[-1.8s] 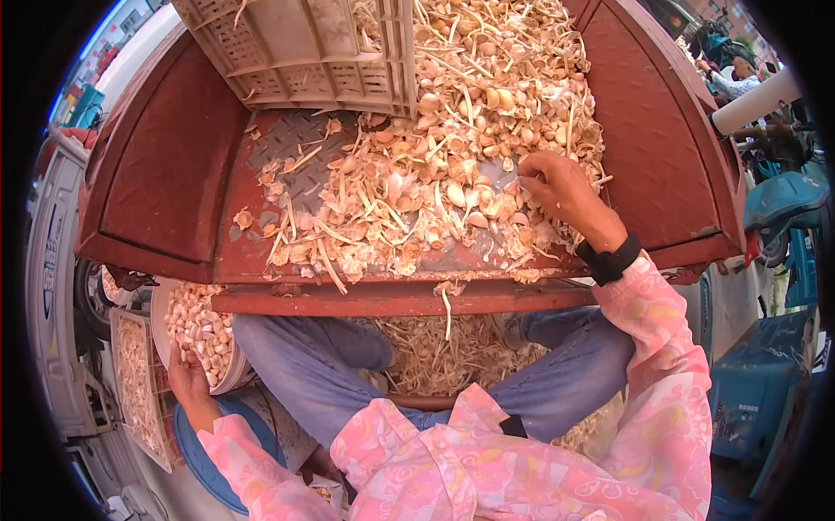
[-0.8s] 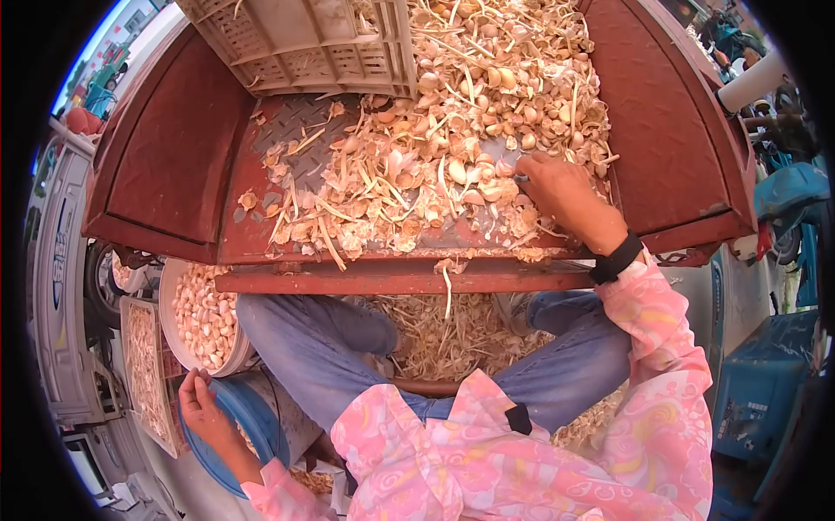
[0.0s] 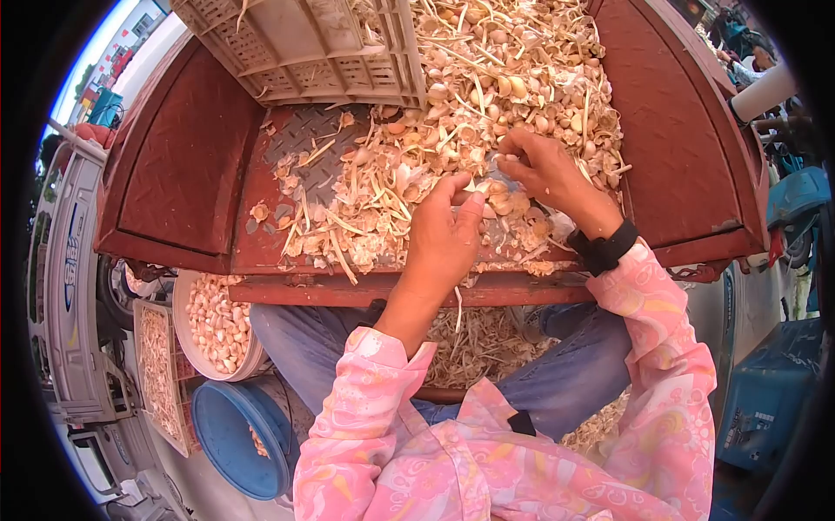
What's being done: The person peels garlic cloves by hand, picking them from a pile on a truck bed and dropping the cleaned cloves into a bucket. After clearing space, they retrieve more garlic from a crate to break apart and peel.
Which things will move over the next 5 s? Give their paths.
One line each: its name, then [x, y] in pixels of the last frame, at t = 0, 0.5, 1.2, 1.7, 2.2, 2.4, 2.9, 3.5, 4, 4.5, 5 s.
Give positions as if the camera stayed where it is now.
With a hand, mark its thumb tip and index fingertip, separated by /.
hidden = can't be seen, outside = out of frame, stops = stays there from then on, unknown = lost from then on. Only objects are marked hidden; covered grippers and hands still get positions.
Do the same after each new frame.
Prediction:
small bunch of garlic cloves: hidden [482, 195] [476, 211] [473, 229] [482, 225] [478, 218] [469, 257] [238, 448] [222, 372] hidden hidden
small garlic clove: hidden hidden hidden hidden hidden hidden hidden hidden [506, 221] [481, 217] [482, 242]
left hand: [478, 193]/[474, 189] [457, 196]/[469, 190] [464, 196]/[475, 190] [467, 213]/[478, 205] [473, 218]/[485, 217] [468, 215]/[479, 220] [462, 255]/[471, 262] [219, 435]/[235, 438] [229, 354]/[227, 362] [484, 239]/[478, 214] [481, 248]/[482, 236]
right hand: [504, 167]/[507, 160] [514, 184]/[506, 173] [483, 194]/[476, 186] [491, 227]/[487, 210] [504, 222]/[489, 207] [500, 222]/[490, 207] [486, 254]/[494, 250] [463, 314]/[471, 310] [515, 231]/[509, 223] [489, 220]/[493, 205] [487, 247]/[494, 245]

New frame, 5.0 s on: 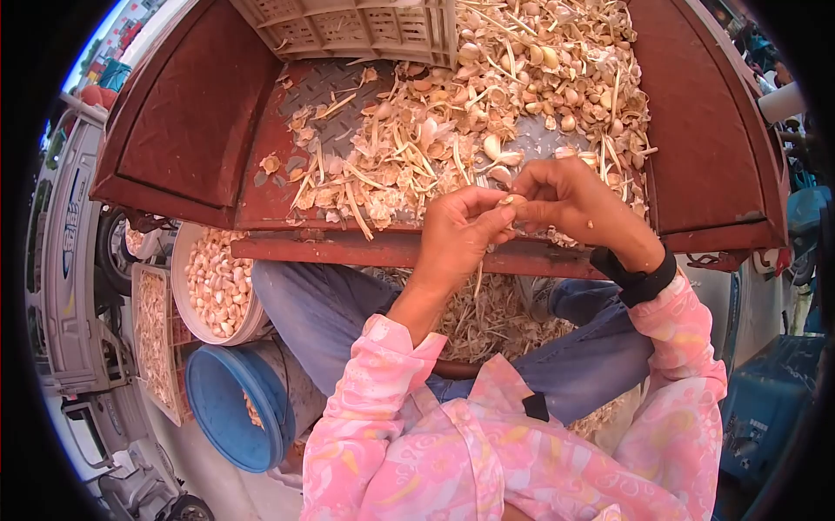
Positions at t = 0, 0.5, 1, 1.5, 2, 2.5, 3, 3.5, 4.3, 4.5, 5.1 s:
pinkish garlic clove: hidden hidden hidden hidden hidden [514, 190] [510, 178] [506, 166] [248, 246] [317, 277] hidden
left hand: [511, 208]/[512, 197] [515, 219]/[511, 208] [480, 201]/[516, 210] [194, 244]/[201, 239] [477, 212]/[467, 189] [508, 195]/[511, 183] [426, 168]/[436, 160] [501, 172]/[501, 163] [211, 224]/[215, 212] [211, 227]/[214, 217] [396, 292]/[393, 289]
right hand: [518, 208]/[524, 207] [507, 211]/[518, 197] [505, 207]/[510, 190] [522, 165]/[514, 155] [516, 184]/[516, 172] [521, 170]/[520, 175] [538, 143]/[533, 131] [516, 166]/[506, 143] [532, 133]/[524, 113] [518, 121]/[509, 96] [470, 349]/[466, 341]

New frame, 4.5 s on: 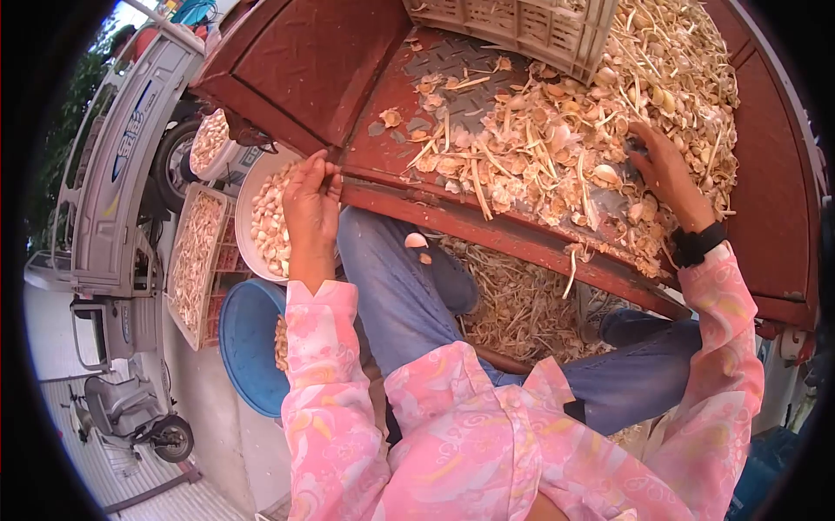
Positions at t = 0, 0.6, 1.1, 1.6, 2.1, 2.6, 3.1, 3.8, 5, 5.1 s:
large pale garlic clove: [605, 173] [605, 173] [605, 173] [605, 173] [605, 173] [605, 173] [605, 173] [619, 196] hidden hidden
left hand: [315, 162]/[319, 153] [471, 276]/[468, 273] [500, 268]/[494, 267] [496, 259]/[490, 259] [541, 307]/[536, 316] [261, 349]/[262, 350] [519, 211]/[517, 191] [623, 208]/[633, 184] [625, 213]/[623, 199] [628, 215]/[627, 203]
right hand: [634, 153]/[632, 128] [550, 346]/[547, 338] [564, 323]/[565, 318] [566, 331]/[566, 325] [570, 372]/[565, 364] [417, 218]/[408, 202] [657, 185]/[658, 176] [634, 194]/[642, 204] [633, 206]/[634, 207] [636, 203]/[640, 203]

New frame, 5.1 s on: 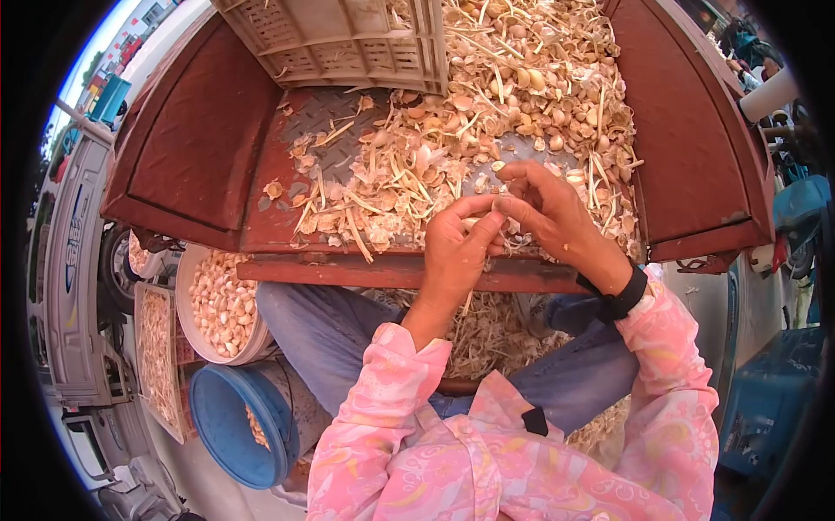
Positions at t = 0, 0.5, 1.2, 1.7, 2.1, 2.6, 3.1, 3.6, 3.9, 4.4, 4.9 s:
garlic cloves with dry stem: [493, 211] [489, 232] [496, 197] [478, 218] [471, 218] [290, 251] hidden hidden hidden hidden hidden
slim garlic clove: hidden hidden hidden hidden hidden [531, 184] [508, 213] [484, 242] [494, 243] [316, 278] hidden
left hand: [500, 213]/[500, 200] [505, 222]/[503, 209] [520, 193]/[511, 169] [500, 210]/[491, 205] [452, 200]/[465, 200] [270, 243]/[282, 220] [199, 288]/[192, 281] [472, 233]/[505, 236] [487, 195]/[507, 208] [316, 229]/[342, 224] [230, 396]/[227, 393]
right hand: [503, 198]/[511, 195] [547, 167]/[553, 178] [530, 194]/[525, 183] [501, 222]/[507, 217] [511, 204]/[489, 213] [536, 173]/[518, 184] [545, 182]/[556, 174] [486, 251]/[496, 232] [577, 153]/[577, 144] [551, 203]/[560, 197] [549, 213]/[547, 201]

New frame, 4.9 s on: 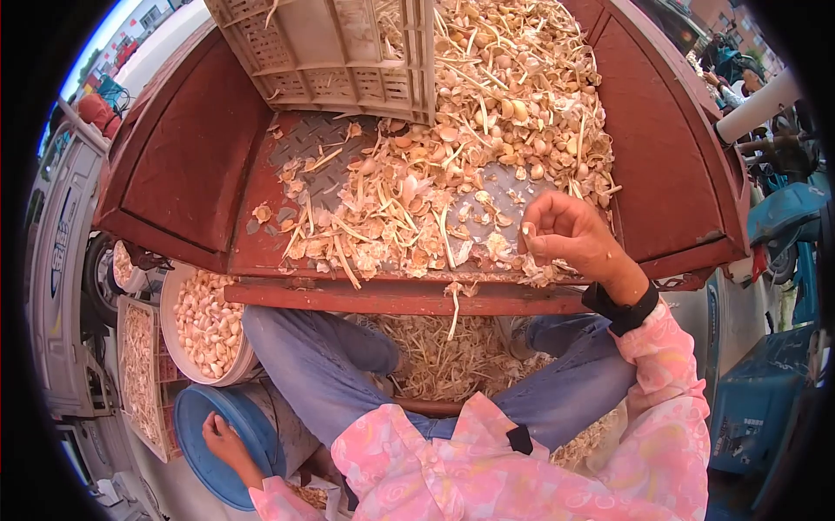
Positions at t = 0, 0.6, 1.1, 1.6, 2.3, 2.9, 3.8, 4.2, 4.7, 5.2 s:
handful of pale garlic cloves: hidden hidden hidden hidden hidden hidden hidden [478, 205] [473, 214] [505, 290]
left hand: [216, 417]/[213, 413] [462, 287]/[459, 249] [450, 300]/[458, 279] [195, 331]/[209, 322] [205, 306]/[190, 292] [480, 346]/[483, 299] [495, 269]/[504, 233] [475, 234]/[474, 210] [469, 221]/[470, 208] [506, 298]/[503, 263]
right hand: [531, 243]/[529, 231] [653, 513]/[646, 520] [613, 449]/[588, 435] [540, 235]/[540, 230] [511, 230]/[507, 209] [552, 163]/[556, 134] [549, 215]/[546, 202] [508, 205]/[506, 192] [481, 222]/[477, 216] [506, 282]/[517, 277]

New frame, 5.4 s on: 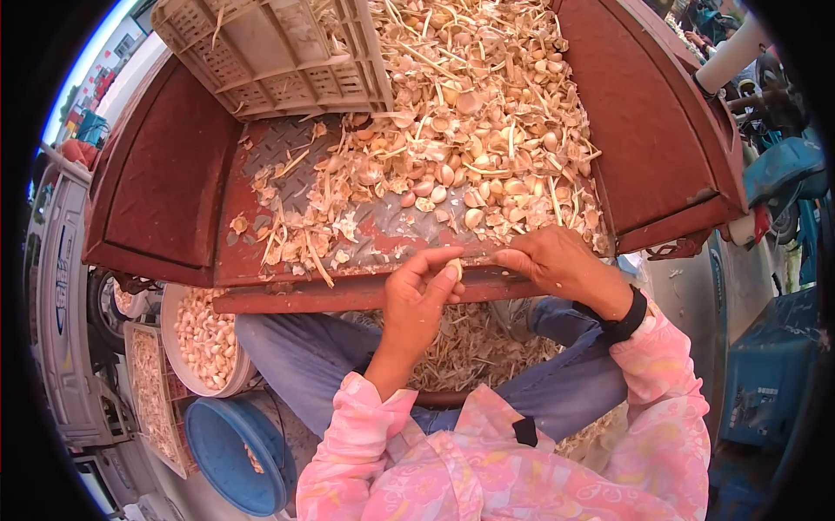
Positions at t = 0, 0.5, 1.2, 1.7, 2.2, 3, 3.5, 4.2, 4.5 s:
handful of pale garlic cloves: [454, 268] [493, 256] [466, 250] [457, 220] [450, 235] [461, 250] [458, 260] [460, 268] [458, 228]
left hand: [455, 272]/[453, 248] [492, 233]/[499, 229] [478, 217]/[488, 212] [460, 209]/[466, 203] [451, 227]/[460, 230] [473, 241]/[476, 246] [484, 256]/[486, 255] [466, 229]/[479, 226] [479, 220]/[483, 209]
right hand: [503, 250]/[523, 251] [529, 200]/[530, 188] [499, 181]/[494, 171] [478, 227]/[477, 212] [478, 243]/[485, 235] [491, 260]/[500, 250] [493, 266]/[510, 263] [524, 189]/[529, 179] [493, 222]/[493, 212]

